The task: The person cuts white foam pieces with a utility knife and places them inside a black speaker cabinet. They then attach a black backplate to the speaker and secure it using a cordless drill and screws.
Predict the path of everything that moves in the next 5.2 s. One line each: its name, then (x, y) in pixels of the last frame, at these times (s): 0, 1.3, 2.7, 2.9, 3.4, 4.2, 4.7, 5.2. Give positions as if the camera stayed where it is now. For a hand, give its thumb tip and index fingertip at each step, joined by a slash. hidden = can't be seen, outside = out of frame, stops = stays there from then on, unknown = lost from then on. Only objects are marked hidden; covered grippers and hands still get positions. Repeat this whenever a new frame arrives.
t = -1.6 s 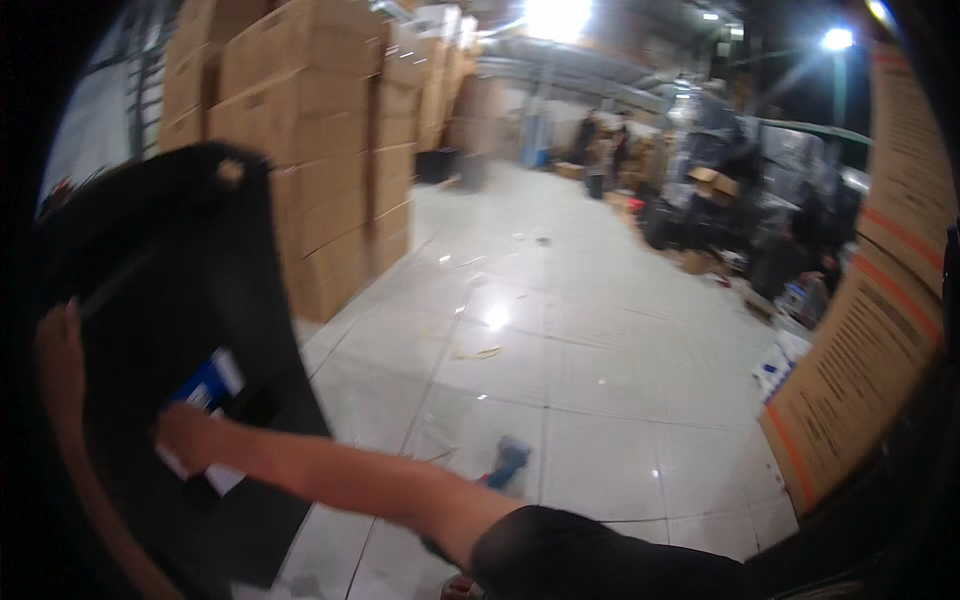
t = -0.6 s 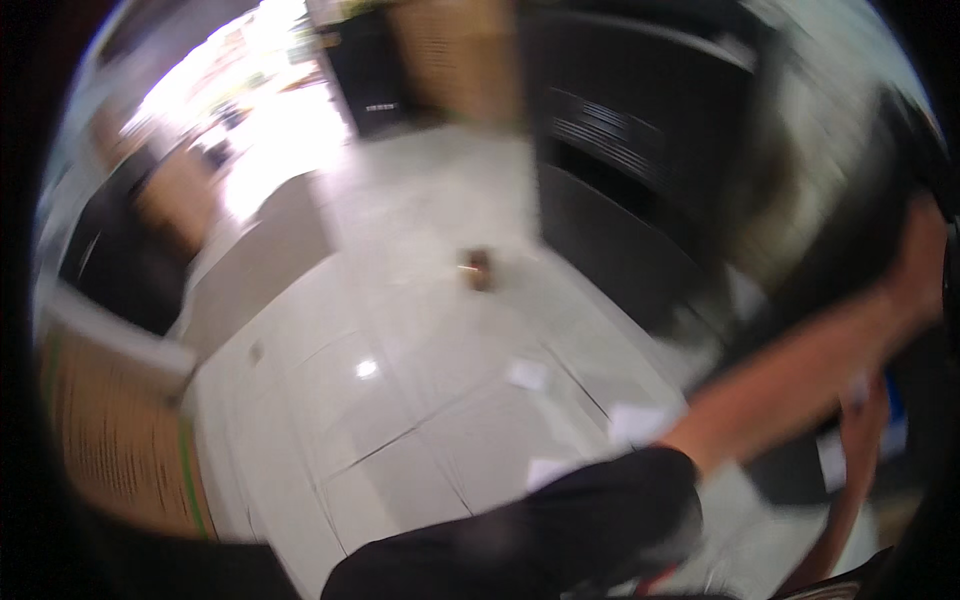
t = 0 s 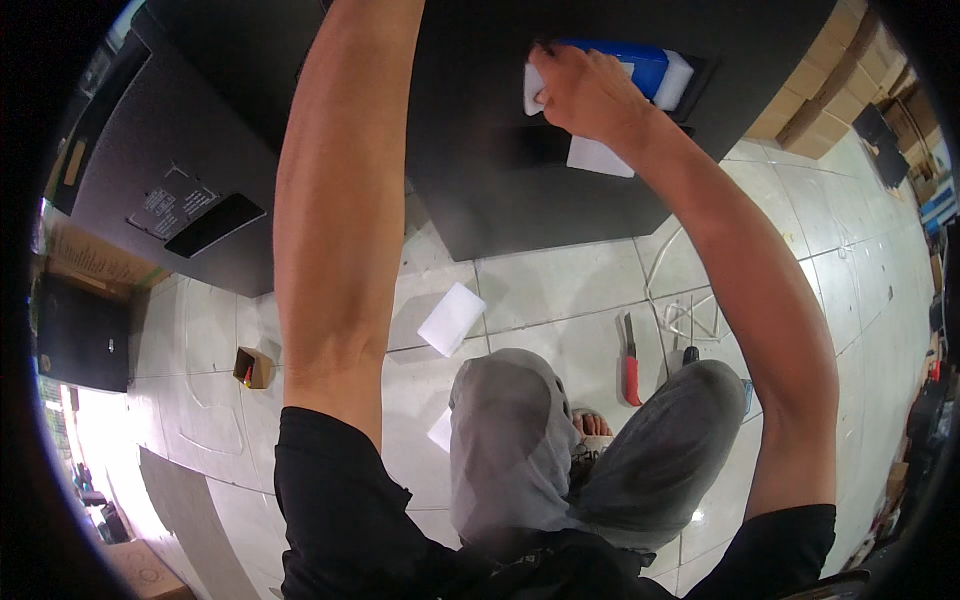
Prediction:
long white foam piece: (442, 429) (442, 429) hidden hidden (482, 396) (630, 89) (633, 75) (633, 73)
small square white foam piece: (600, 153) (584, 157) (645, 252) (632, 355) (544, 338) stops
small white foam block: (534, 88) (543, 52) (548, 66) stops
left hand: outside outside (459, 15)/outside (452, 298)/(441, 281) (497, 416)/(463, 381) (618, 128)/(653, 71) (617, 126)/(645, 71) (618, 115)/(649, 63)
right hand: (546, 88)/(540, 62) (536, 87)/(536, 62) (602, 185)/(606, 150) (613, 301)/(614, 315) (614, 341)/(620, 334) (650, 113)/(669, 97) (651, 108)/(664, 104) (627, 106)/(659, 96)

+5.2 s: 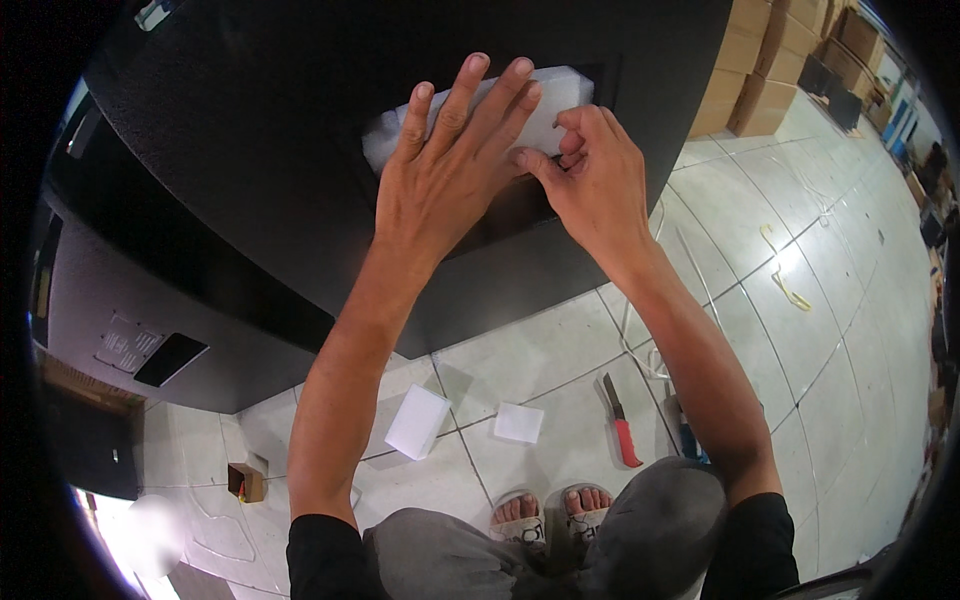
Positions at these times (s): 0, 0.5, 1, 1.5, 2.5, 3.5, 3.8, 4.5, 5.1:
long white foam piece: (502, 117) (518, 119) (491, 131) (487, 131) (503, 131) stops
black printed backplate: hidden hidden hidden hidden hidden outside outside (561, 254) (625, 271)
left hand: (521, 170)/(533, 94) (505, 184)/(518, 107) (452, 176)/(439, 121) (465, 171)/(458, 118) (361, 374)/(343, 352) outside outside (434, 260)/(409, 224) (324, 412)/(320, 412)
right hand: (522, 158)/(559, 131) (522, 155)/(559, 129) (515, 156)/(561, 130) (520, 157)/(557, 127) (619, 288)/(608, 274) outside outside (659, 303)/(647, 236) (684, 241)/(660, 244)

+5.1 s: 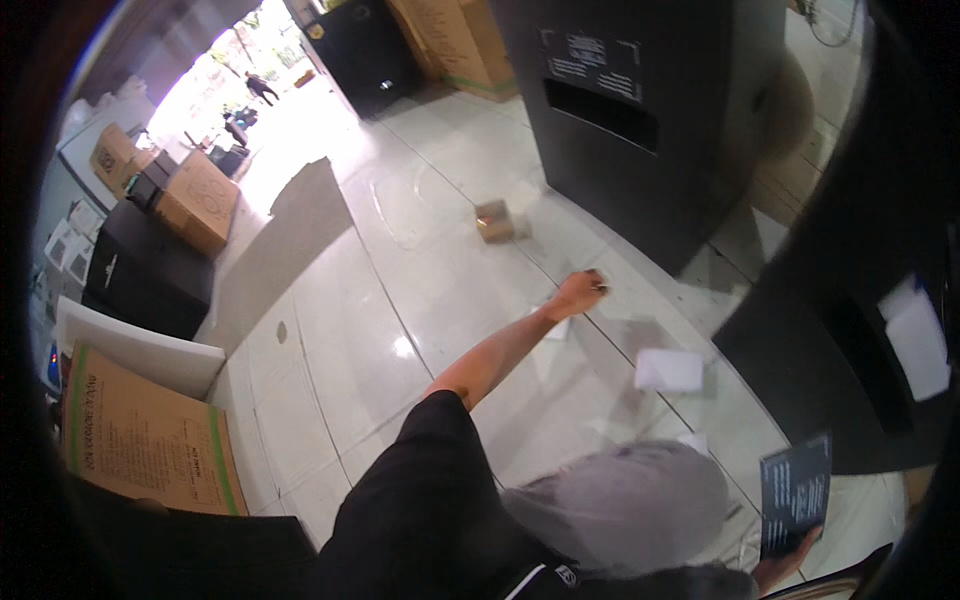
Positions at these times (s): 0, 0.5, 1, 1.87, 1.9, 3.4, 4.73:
black printed backplate: (795, 492) (781, 492) (778, 467) (829, 426) (833, 420) (872, 364) (876, 365)
small cardboard screw box: (494, 222) (492, 226) (574, 273) (657, 386) stops
left hand: (607, 292)/(603, 287) (511, 247)/(500, 229) (589, 296)/(587, 293) (754, 416)/(778, 415) (770, 422)/(800, 427) (833, 390)/(896, 383) (838, 389)/(896, 388)
right hand: (823, 526)/(816, 510) (818, 484)/(805, 480) (820, 476)/(805, 469) (874, 487)/(871, 480) (884, 478)/(881, 473) (902, 439)/(893, 439) (902, 444)/(893, 442)

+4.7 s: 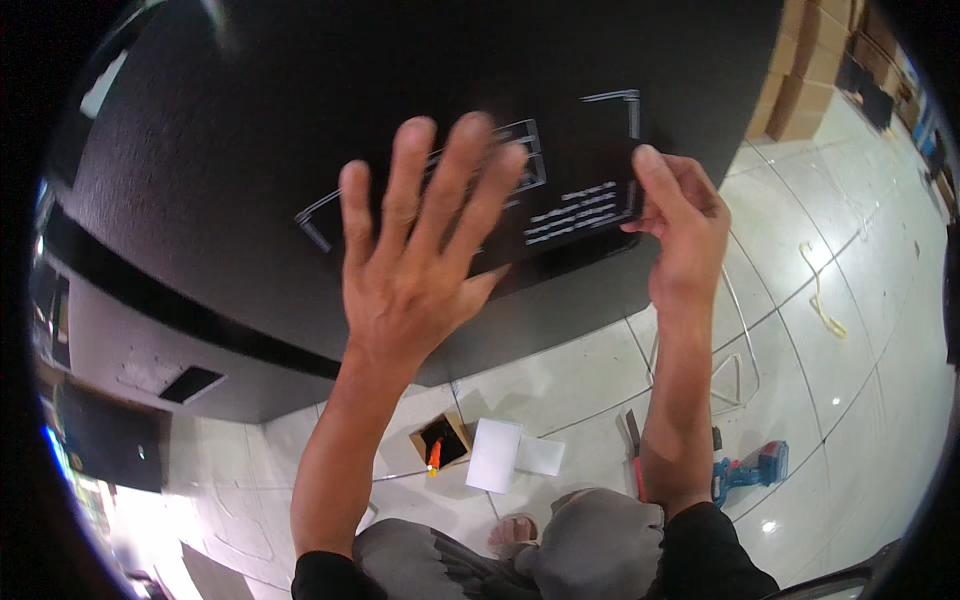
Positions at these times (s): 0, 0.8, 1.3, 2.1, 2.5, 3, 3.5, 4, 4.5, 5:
long white foam piece: (481, 190) (481, 190) (481, 190) (481, 190) (481, 190) (481, 190) (481, 190) (481, 190) (481, 190) (506, 213)
black printed backplate: (483, 187) (461, 195) (539, 228) (466, 185) (466, 182) (466, 182) (466, 182) (476, 187) (429, 433) (448, 444)
left hand: (504, 257)/(522, 161) (459, 221)/(502, 141) (509, 239)/(507, 140) (498, 245)/(505, 158) (493, 248)/(492, 162) unknown
right hand: (649, 149)/(641, 165) (559, 299)/(566, 301) (452, 448)/(450, 448) (442, 450)/(449, 450) (442, 452)/(448, 453) (440, 446)/(445, 448) (441, 449)/(444, 449) (444, 451)/(442, 447) (540, 299)/(591, 246) (524, 260)/(644, 142)

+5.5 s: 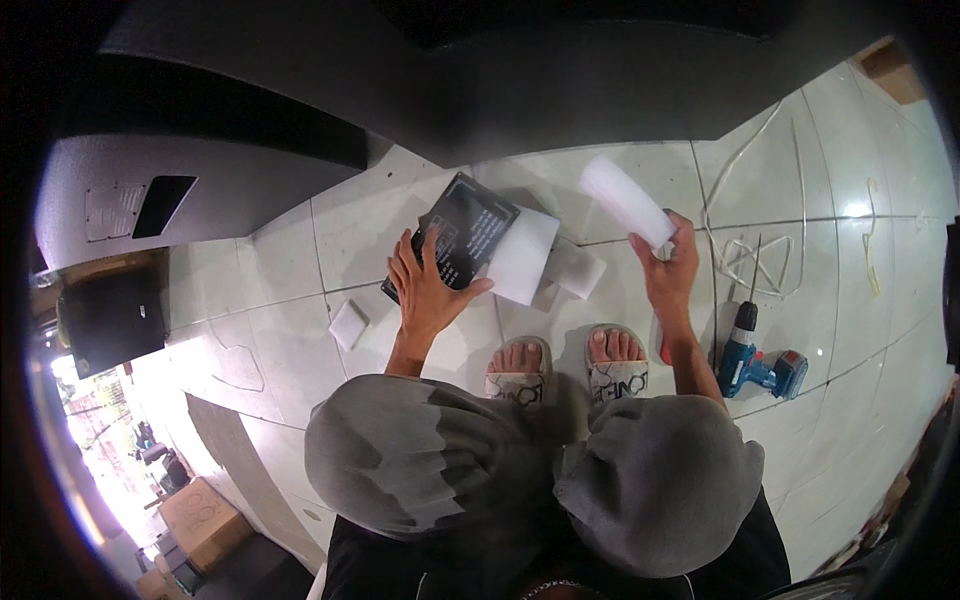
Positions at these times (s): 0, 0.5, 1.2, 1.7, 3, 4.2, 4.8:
long white foam piece: (627, 201) (629, 213) (657, 213) stops
red-handled knife: (673, 298) (672, 299) (690, 227) (682, 215) (682, 237) (678, 281) (671, 291)
left hand: (487, 286)/(433, 229) (564, 242)/(545, 183) (664, 215)/(633, 164) (660, 210)/(628, 169) (659, 208)/(637, 172) (653, 204)/(627, 166) (650, 204)/(620, 165)
right hand: (631, 240)/(663, 217) (654, 317)/(692, 298) (686, 261)/(696, 240) (679, 243)/(687, 218) (682, 261)/(684, 241) (673, 310)/(680, 284) (666, 317)/(675, 292)

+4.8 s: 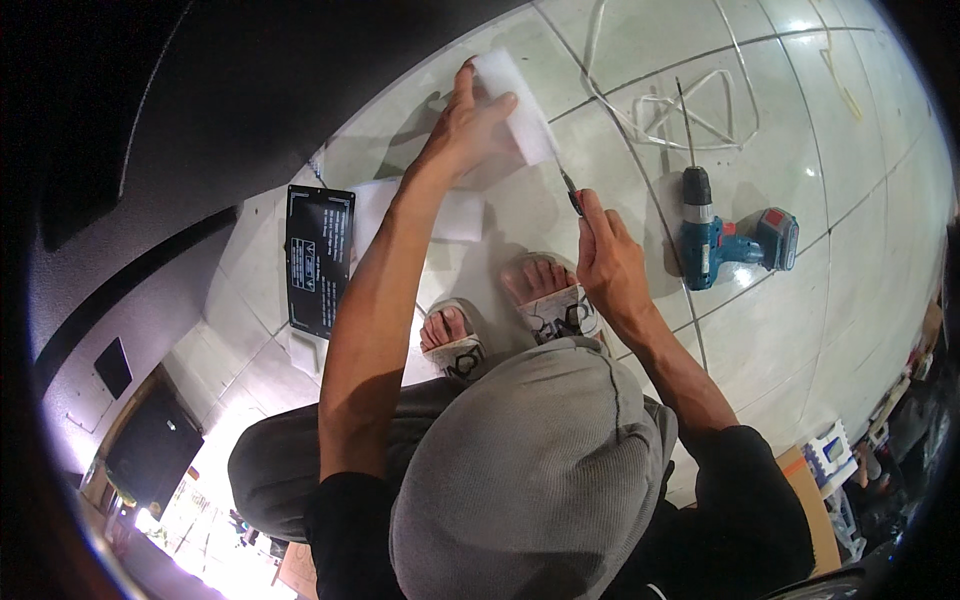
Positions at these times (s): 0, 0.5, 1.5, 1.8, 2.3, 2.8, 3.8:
long white foam piece: (514, 106) (512, 106) (536, 122) (532, 108) stops
red-handled knife: (573, 195) (569, 195) (590, 171) (590, 176) (588, 187) (585, 182) (578, 173)
left hand: (509, 100)/(466, 71) (509, 99)/(471, 70) (525, 108)/(528, 96) (514, 97)/(523, 108) (511, 96)/(517, 103) stops
right hand: (583, 225)/(584, 191) (579, 228)/(576, 191) (605, 215)/(604, 168) (602, 211)/(603, 166) (597, 224)/(598, 184) (596, 216)/(593, 179) (590, 205)/(587, 170)

